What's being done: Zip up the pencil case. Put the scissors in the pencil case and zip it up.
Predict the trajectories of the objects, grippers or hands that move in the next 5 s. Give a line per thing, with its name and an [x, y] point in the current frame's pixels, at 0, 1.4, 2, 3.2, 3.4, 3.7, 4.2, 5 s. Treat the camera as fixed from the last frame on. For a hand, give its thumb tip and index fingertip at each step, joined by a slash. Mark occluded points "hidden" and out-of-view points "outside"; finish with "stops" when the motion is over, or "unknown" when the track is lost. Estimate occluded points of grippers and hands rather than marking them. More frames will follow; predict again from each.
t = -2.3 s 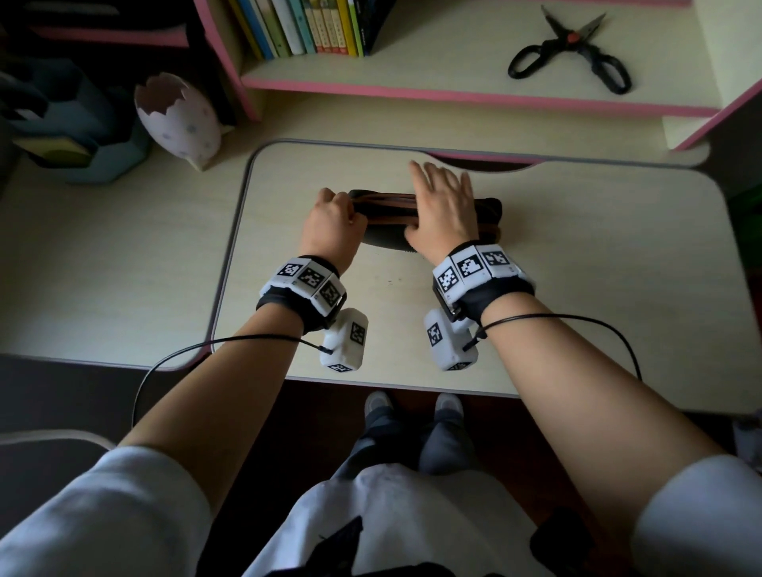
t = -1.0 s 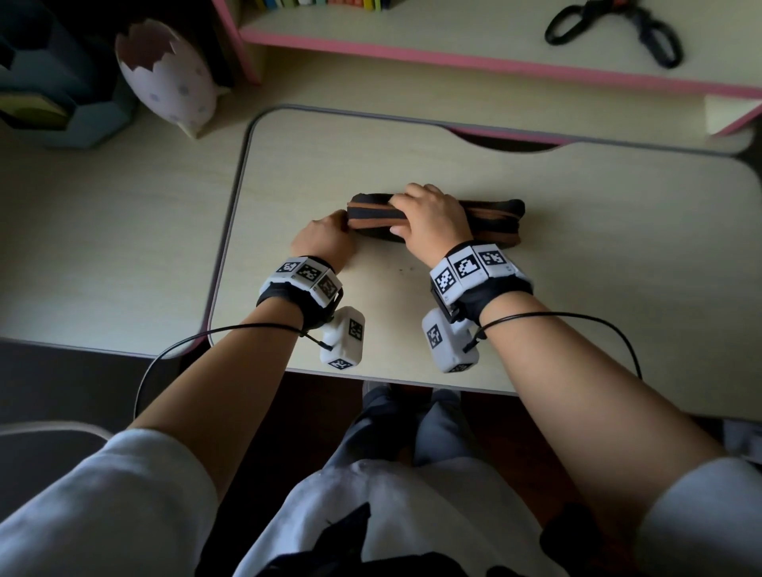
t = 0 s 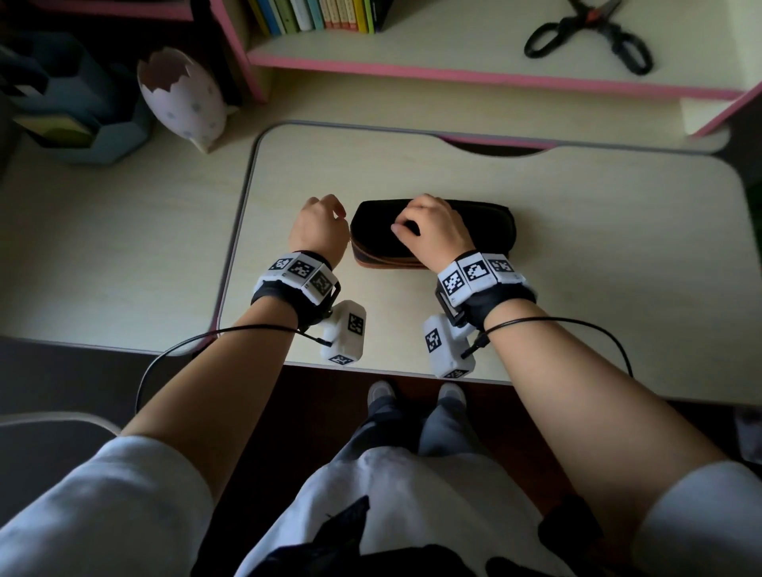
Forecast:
black scissors with red pivot: [592, 23] outside outside outside outside outside [501, 2] [488, 124]
left hand: [328, 219]/[339, 213] [530, 51]/[534, 52] [556, 43]/[541, 24] outside outside outside [484, 59]/[466, 64] [466, 108]/[477, 69]
right hand: [395, 223]/[400, 223] [634, 55]/[614, 60] [614, 42]/[625, 33] outside outside outside [454, 121]/[508, 71] [517, 189]/[508, 125]

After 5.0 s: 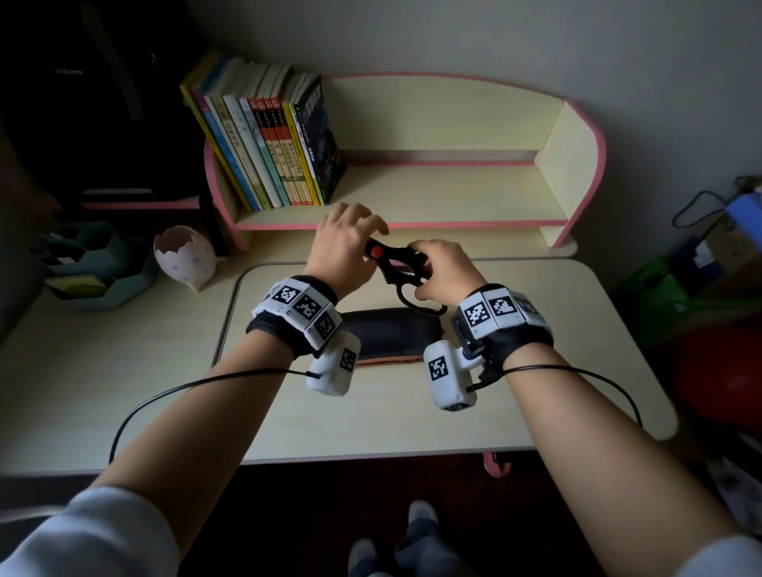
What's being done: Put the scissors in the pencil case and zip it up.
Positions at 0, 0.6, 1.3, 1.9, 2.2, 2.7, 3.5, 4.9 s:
black pencil case with brown zippers: [388, 337] [388, 337] [380, 339] [388, 337] [403, 338] [403, 332] stops
black scissors with red pivot: [386, 256] [366, 304] [335, 337] [353, 311] [377, 295] [426, 289] [407, 315] hidden
left hand: [376, 248]/[379, 228] [370, 325]/[359, 301] [338, 352]/[331, 340] [353, 322]/[350, 309] [376, 307]/[375, 295] [427, 296]/[425, 283] [388, 313]/[404, 305] [427, 339]/[422, 307]
right hand: [419, 291]/[407, 254] [400, 309]/[386, 268] [407, 361]/[405, 313] [417, 319]/[408, 311] [428, 316]/[423, 310] [444, 322]/[432, 316] [437, 336]/[429, 305] [464, 347]/[464, 343]

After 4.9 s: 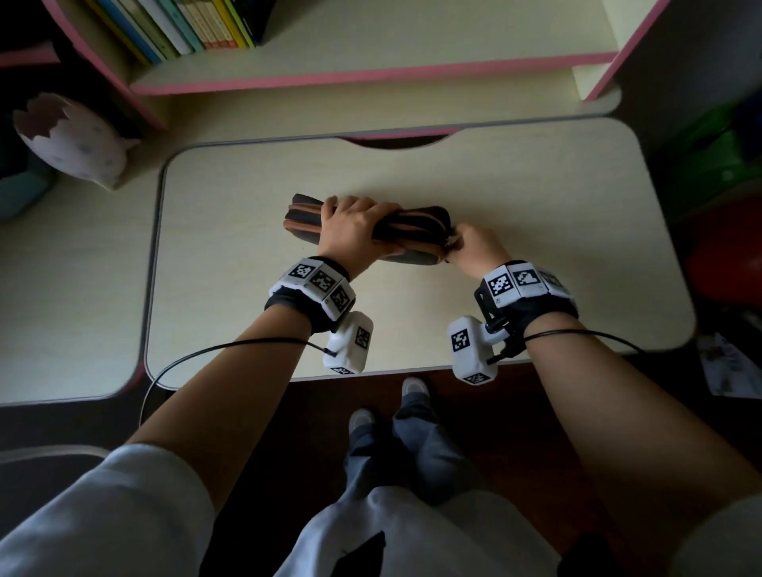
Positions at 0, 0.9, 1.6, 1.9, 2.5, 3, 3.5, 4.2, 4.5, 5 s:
black pencil case with brown zippers: [371, 231] [373, 226] [374, 227] [374, 223] [371, 220] [364, 216] [370, 213] [367, 214] [369, 217] [361, 237]
left hand: [401, 243]/[395, 201] [404, 229]/[394, 209] [409, 208]/[405, 204] [402, 199]/[392, 200] [322, 199]/[314, 202] [310, 198]/[308, 198] [283, 214]/[287, 216] [283, 219]/[282, 204] [300, 227]/[307, 186] [309, 243]/[304, 219]
right hand: [448, 250]/[450, 243] [434, 198]/[442, 213] [407, 237]/[430, 201] [412, 223]/[416, 202] [425, 214]/[421, 190] [345, 212]/[341, 193] [348, 209]/[347, 195] [358, 220]/[357, 192] [396, 226]/[410, 185] [405, 232]/[410, 210]

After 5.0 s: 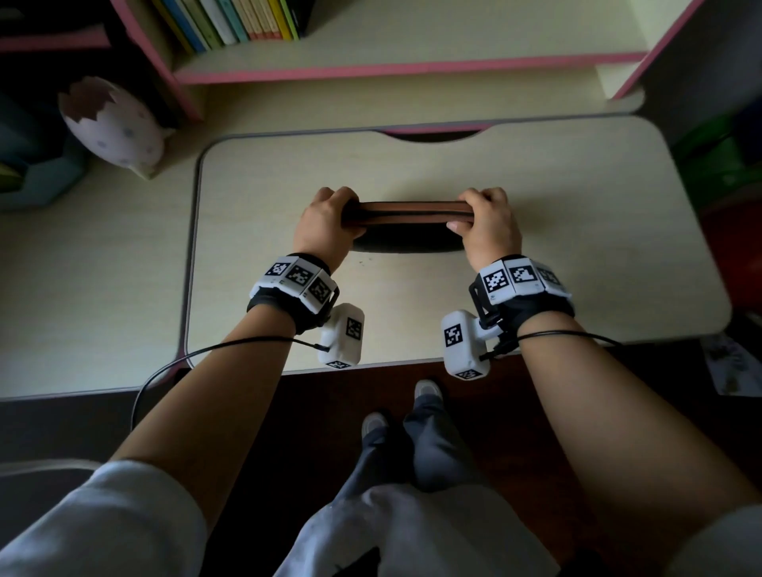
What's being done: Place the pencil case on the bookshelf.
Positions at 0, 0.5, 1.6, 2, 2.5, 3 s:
black pencil case with brown zippers: [410, 225] [387, 138] [360, 5] outside outside outside
left hand: [358, 230]/[354, 207] [328, 148]/[319, 114] [318, 26]/[298, 9] [331, 26]/[306, 34] [327, 25]/[308, 22] [312, 11]/outside
right hand: [455, 220]/[458, 199] [444, 125]/[447, 98] outside [342, 27]/outside [335, 72]/outside [330, 42]/outside

